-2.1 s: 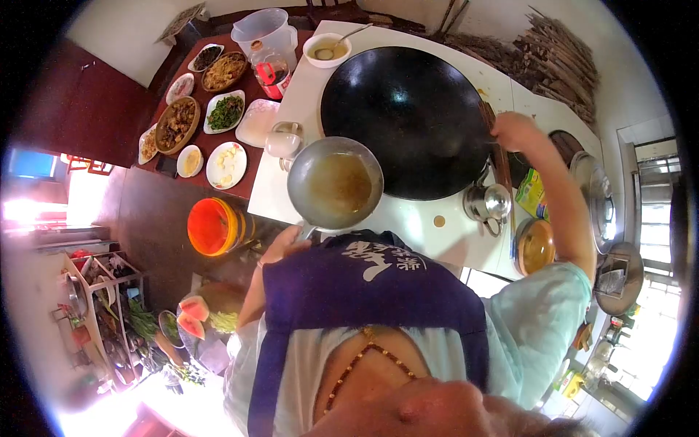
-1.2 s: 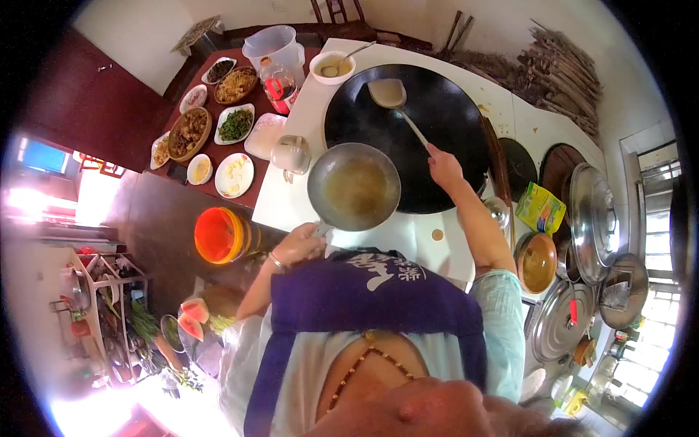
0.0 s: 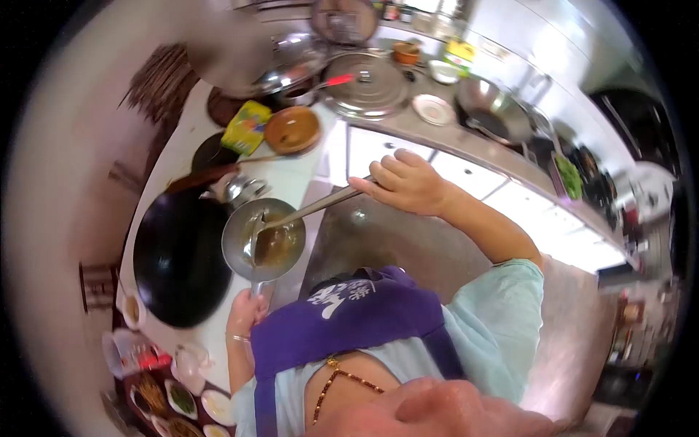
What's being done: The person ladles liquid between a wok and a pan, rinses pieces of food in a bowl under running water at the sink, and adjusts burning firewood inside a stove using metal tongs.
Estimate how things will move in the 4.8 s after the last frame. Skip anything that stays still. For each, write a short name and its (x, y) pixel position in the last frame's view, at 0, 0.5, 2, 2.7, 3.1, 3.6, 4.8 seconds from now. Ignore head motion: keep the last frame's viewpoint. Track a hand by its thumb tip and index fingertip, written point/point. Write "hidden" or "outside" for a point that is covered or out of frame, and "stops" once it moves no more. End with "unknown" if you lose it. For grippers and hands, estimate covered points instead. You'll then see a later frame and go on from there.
small metal ladle pan: (263, 240) (432, 161) (550, 129) (530, 155) stops
long metal spatula: (309, 209) (480, 189) (570, 166) (575, 158) (563, 152) (534, 135) (252, 215)
left hand: (262, 296)/(259, 296) (424, 198)/(419, 198) (547, 123)/(544, 123) (539, 154)/(536, 153) (536, 162)/(532, 159) (507, 178)/(505, 175) (429, 303)/(425, 306)
right hand: (384, 186)/(362, 175) (532, 233)/(530, 217) (575, 189)/(574, 187) (582, 186)/(579, 182) (576, 182)/(572, 176) (556, 174)/(551, 167) (292, 193)/(274, 195)

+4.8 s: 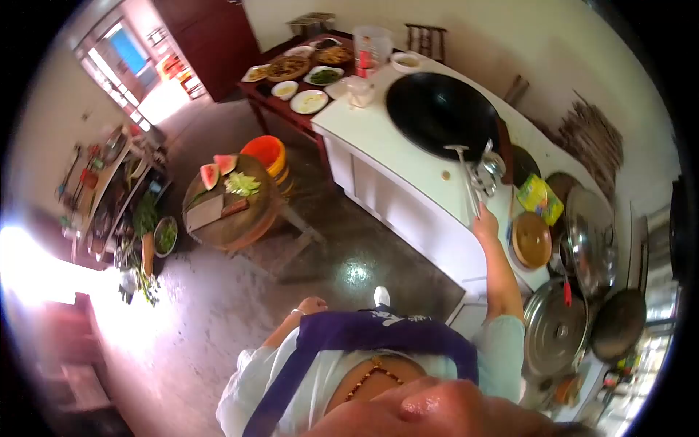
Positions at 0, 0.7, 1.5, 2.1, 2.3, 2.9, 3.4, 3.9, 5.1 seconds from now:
long metal spatula: (467, 180) (467, 204) stops
white bowl of dark brown food pieces: outside outside outside outside outside outside (269, 314) (202, 247) (183, 209)
cleaver with wooden handle: (213, 211) (213, 211) (213, 211) (213, 211) (213, 211) (213, 211) (213, 211) (213, 211) (232, 214)
left hand: (326, 308)/(325, 305) (352, 314)/(353, 310) (384, 391)/(385, 384) (366, 410)/(364, 405) (343, 383)/(341, 381) (271, 387)/(276, 378) (233, 335)/(243, 324) (197, 269)/(203, 255) (185, 227)/(189, 220)
right hand: (478, 217)/(480, 201) (464, 374)/(475, 366) outside outside outside outside (288, 333)/(290, 319) (226, 249)/(227, 244) (254, 207)/(237, 208)

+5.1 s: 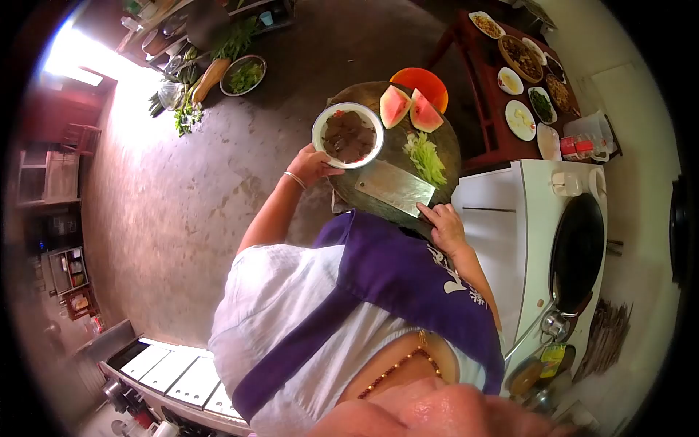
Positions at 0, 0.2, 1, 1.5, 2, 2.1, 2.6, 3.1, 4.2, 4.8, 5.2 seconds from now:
white bowl of dark brown food pieces: (347, 135) (348, 137) (436, 216) (432, 416) outside outside outside outside outside outside outside
cleaver with wooden handle: (398, 189) (399, 191) (376, 167) stops
left hand: (330, 156)/(337, 145) (332, 156)/(338, 144) (399, 211)/(416, 201) (441, 397)/(438, 392) outside outside outside outside outside outside outside
right hand: (438, 224)/(421, 207) (439, 225)/(420, 211) (461, 245)/(457, 230) (424, 425)/(429, 416) outside outside outside outside outside outside outside

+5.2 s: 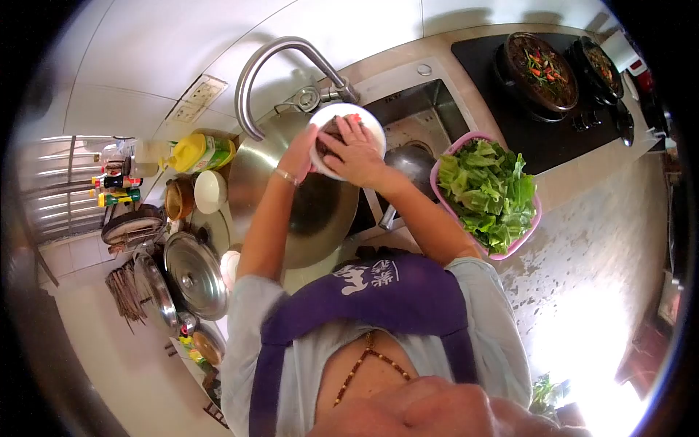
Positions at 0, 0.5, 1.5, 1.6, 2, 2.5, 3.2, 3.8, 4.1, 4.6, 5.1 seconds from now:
white bowl of dark brown food pieces: (346, 140) (292, 174) (283, 175) (284, 174) (284, 163) (293, 159) (257, 240) (304, 415) outside outside outside
metal faucet handle: (331, 94) (331, 94) (323, 99) (323, 99) (316, 100) (314, 87) (312, 101) hidden hidden hidden hidden
left hand: (317, 124)/(335, 125) (254, 183)/(272, 172) (246, 187)/(266, 175) (247, 186)/(266, 174) (251, 175)/(268, 165) (266, 168)/(278, 160) (229, 268)/(239, 252) outside/(301, 429) outside outside outside
right hand: (327, 161)/(321, 135) (321, 118)/(320, 97) (307, 105)/(302, 85) (307, 105)/(302, 86) (300, 104)/(296, 87) (316, 103)/(305, 86) (319, 92)/(311, 85) (273, 164)/(253, 152) (251, 359)/(241, 362) (290, 398)/(287, 402) (311, 425)/(311, 425)

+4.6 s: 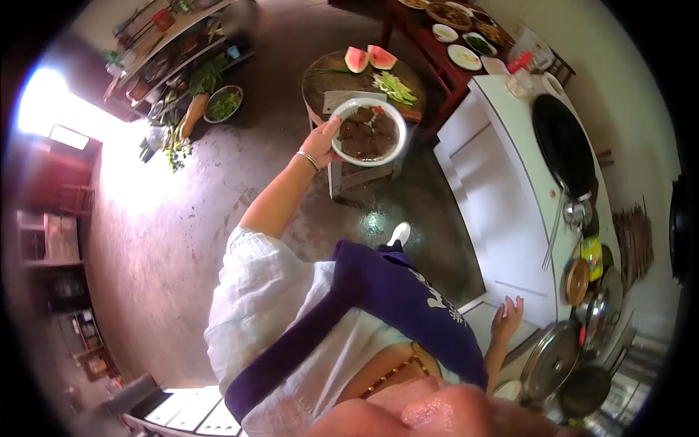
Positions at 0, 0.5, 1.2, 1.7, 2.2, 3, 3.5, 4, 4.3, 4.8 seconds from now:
white bowl of dark brown food pieces: (367, 132) (339, 82) (325, 81) (332, 84) stops
cleaver with wooden handle: (342, 99) (342, 99) (362, 108) (368, 117) (361, 118) (375, 109) stops
left hand: (337, 116)/(347, 122) (313, 79)/(321, 85) (301, 79)/(305, 85) (311, 82)/(314, 92) (311, 84)/(314, 91) (301, 54)/(299, 56) (327, 51)/(328, 53) (229, 98)/(231, 98) (159, 129)/(161, 131) (196, 48)/(194, 46)
right hand: (504, 307)/(510, 298) (486, 195)/(486, 189) (410, 113)/(391, 106) (416, 113)/(400, 108) (410, 112)/(394, 108) (423, 112)/(416, 97) (441, 210)/(440, 206) (343, 146)/(341, 159) (259, 134)/(263, 142) (245, 42)/(248, 46)

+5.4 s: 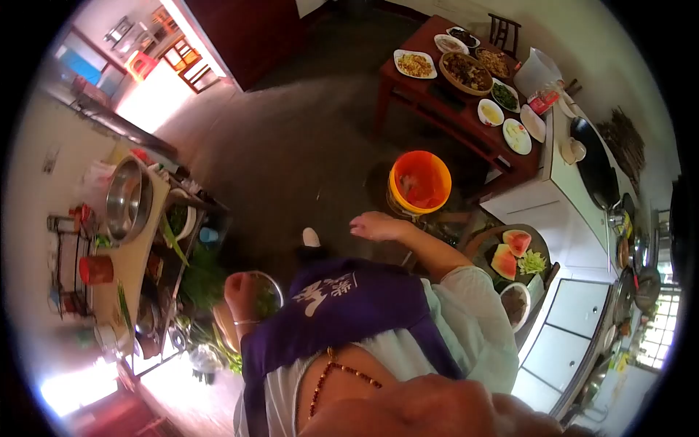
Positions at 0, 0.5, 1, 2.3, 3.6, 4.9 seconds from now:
black metal fire tongs: hidden hidden hidden hidden (548, 68) (533, 115)
left hand: (244, 273)/(244, 274) (244, 108)/(244, 111) (281, 42)/(281, 44) outside (491, 20)/(489, 20) (535, 101)/(534, 101)
right hand: (356, 231)/(356, 226) (375, 231)/(378, 237) (363, 118)/(366, 120) (423, 2)/(424, 6) (503, 30)/(500, 31) (538, 115)/(540, 119)

